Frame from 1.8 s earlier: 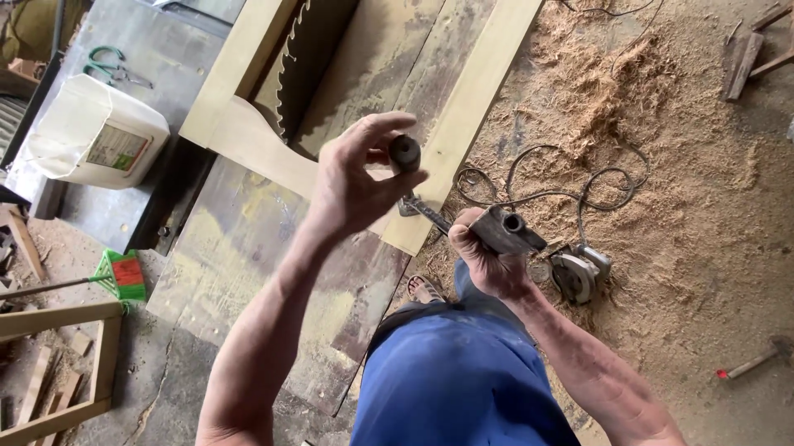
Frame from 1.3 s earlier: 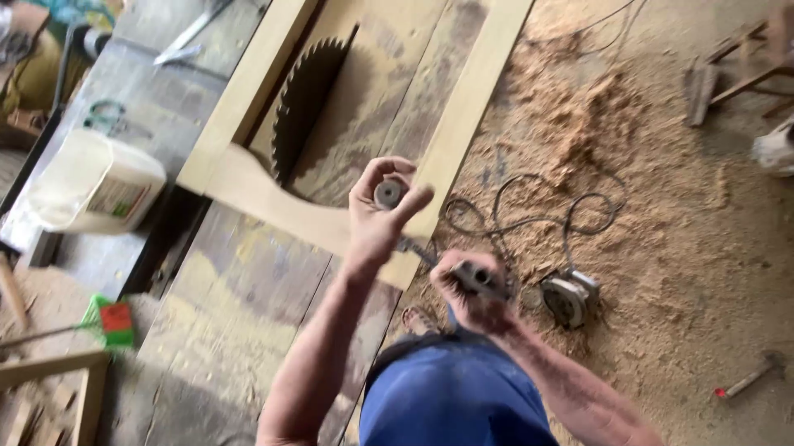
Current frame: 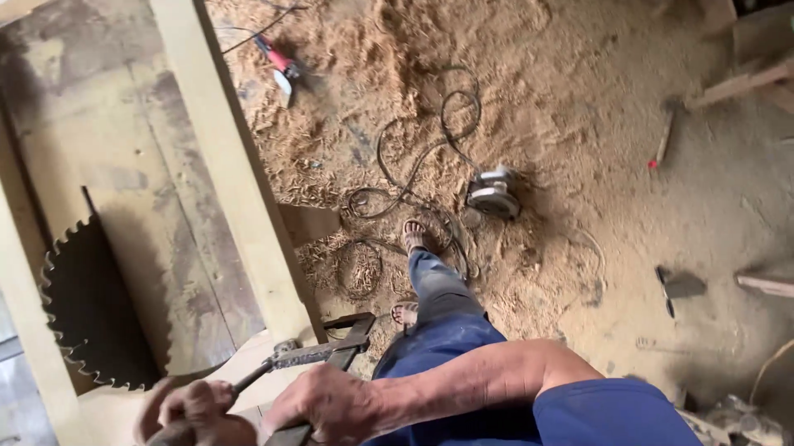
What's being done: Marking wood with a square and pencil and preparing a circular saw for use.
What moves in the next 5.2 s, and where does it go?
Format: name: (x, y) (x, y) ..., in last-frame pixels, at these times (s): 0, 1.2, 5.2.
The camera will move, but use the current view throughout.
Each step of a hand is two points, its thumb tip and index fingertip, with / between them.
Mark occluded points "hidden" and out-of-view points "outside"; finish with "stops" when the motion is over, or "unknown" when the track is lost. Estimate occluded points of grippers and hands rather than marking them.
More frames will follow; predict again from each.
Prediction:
left hand: (190, 375)/(203, 382) (248, 376)/(223, 346) unknown
right hand: (296, 441)/(300, 437) (278, 428)/(327, 415) unknown

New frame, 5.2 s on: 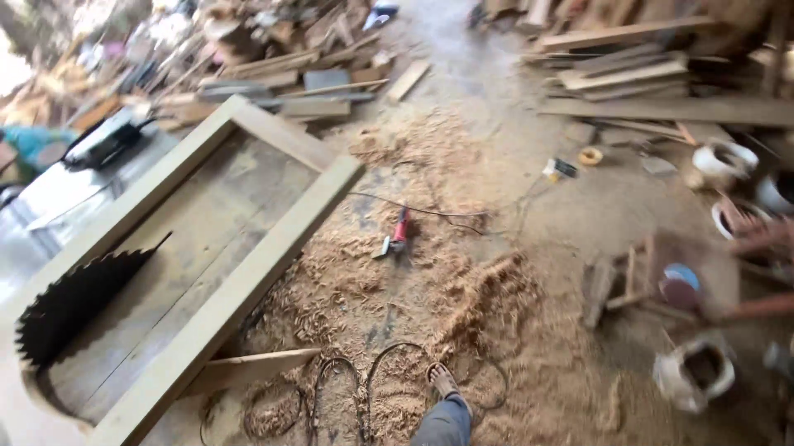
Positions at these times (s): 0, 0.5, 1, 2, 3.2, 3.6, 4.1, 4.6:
silver handheld circular saw: hidden (365, 338) (383, 201) (379, 170) stops

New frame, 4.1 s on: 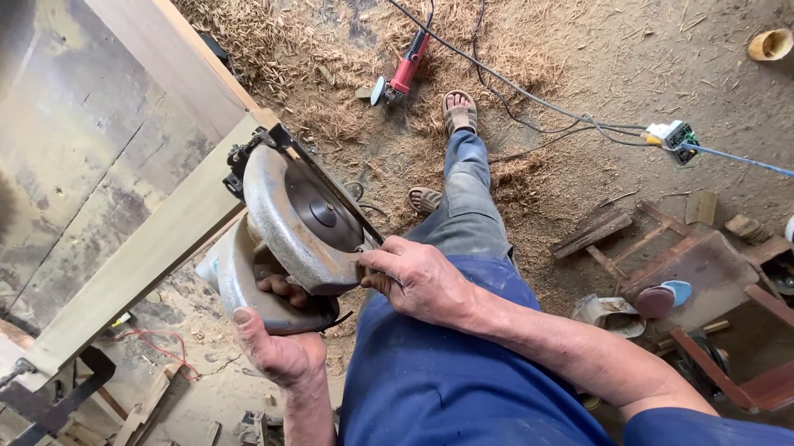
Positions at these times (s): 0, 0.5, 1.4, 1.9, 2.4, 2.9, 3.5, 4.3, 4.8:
silver handheld circular saw: (290, 230) (287, 224) (283, 219) (280, 217) (280, 216) (278, 213) (272, 213) stops
left hand: (243, 312)/(270, 284) (251, 296)/(249, 268) (248, 286)/(258, 282) (247, 285)/(258, 281) (240, 284)/(251, 278) (239, 282)/(252, 276) (235, 279)/(247, 274) (229, 276)/(243, 271) (226, 275)/(240, 269)
right hand: (366, 277)/(355, 261) (363, 274)/(351, 255) (357, 276)/(355, 262) (349, 269)/(349, 273) (337, 266)/(338, 261) (327, 259)/(326, 257) (308, 250)/(309, 246) (319, 276)/(308, 243) (321, 276)/(304, 238)

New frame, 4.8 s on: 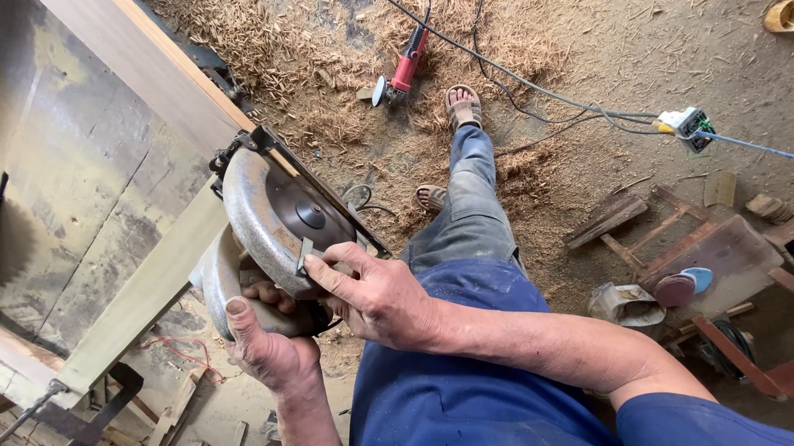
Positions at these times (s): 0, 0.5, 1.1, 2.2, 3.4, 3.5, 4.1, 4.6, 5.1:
silver handheld circular saw: (275, 235) (271, 231) (266, 224) (258, 213) (255, 211) (254, 210) (253, 211) (252, 208) (249, 203)
left hand: (237, 302)/(250, 293) (230, 298)/(247, 290) (227, 294)/(245, 287) (215, 282)/(236, 277) (207, 276)/(229, 272) (207, 275)/(227, 271) (204, 275)/(224, 269) (201, 272)/(222, 266) (198, 268)/(218, 264)
right hand: (330, 297)/(311, 263) (324, 295)/(294, 251) (315, 289)/(280, 240) (310, 279)/(267, 224) (303, 275)/(264, 223) (302, 274)/(263, 223) (304, 273)/(260, 220) (300, 271)/(257, 218) (295, 270)/(251, 213)

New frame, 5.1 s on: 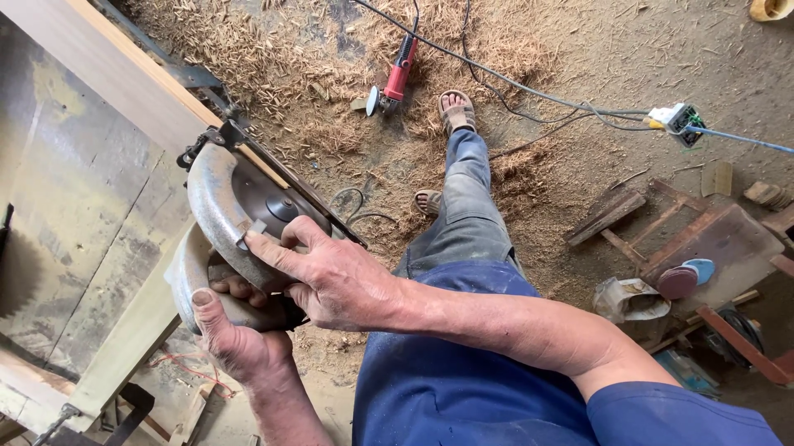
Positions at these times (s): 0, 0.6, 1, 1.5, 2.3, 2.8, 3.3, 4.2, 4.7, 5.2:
silver handheld circular saw: (249, 228) (246, 227) (243, 229) (241, 227) (240, 223) (236, 223) (234, 221) (218, 215) (228, 224) (238, 232)
left hand: (202, 294)/(222, 288) (200, 291)/(219, 285) (197, 290)/(218, 284) (194, 288)/(213, 277) (190, 285)/(212, 281) (187, 282)/(209, 276) (186, 279)/(207, 271) (173, 258)/(194, 257) unknown
right hand: (297, 291)/(252, 239) (292, 289)/(247, 235) (289, 289)/(244, 233) (286, 287)/(241, 230) (280, 283)/(237, 228) (277, 283)/(234, 224) (276, 280)/(227, 218) (237, 267)/(169, 150) outside (328, 37)/(316, 26)

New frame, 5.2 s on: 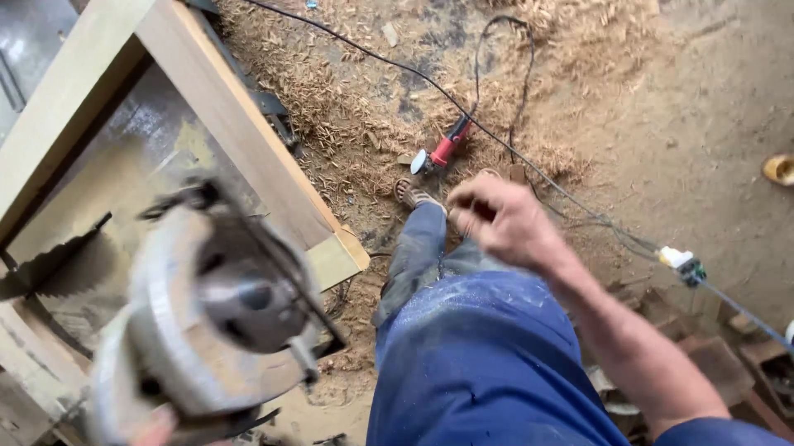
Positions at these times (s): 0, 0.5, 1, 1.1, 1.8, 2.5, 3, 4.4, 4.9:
silver handheld circular saw: (338, 315) (343, 323) (349, 327) (346, 323) (350, 319) (338, 308) (333, 305) (321, 287) (303, 324)
right hand: (457, 214)/(451, 206) (395, 386)/(402, 370) (395, 380)/(396, 367) (407, 372)/(406, 362) (431, 355)/(422, 357) (330, 232)/(334, 231) (334, 228)/(331, 230) (320, 208)/(318, 211) (291, 250)/(267, 249)

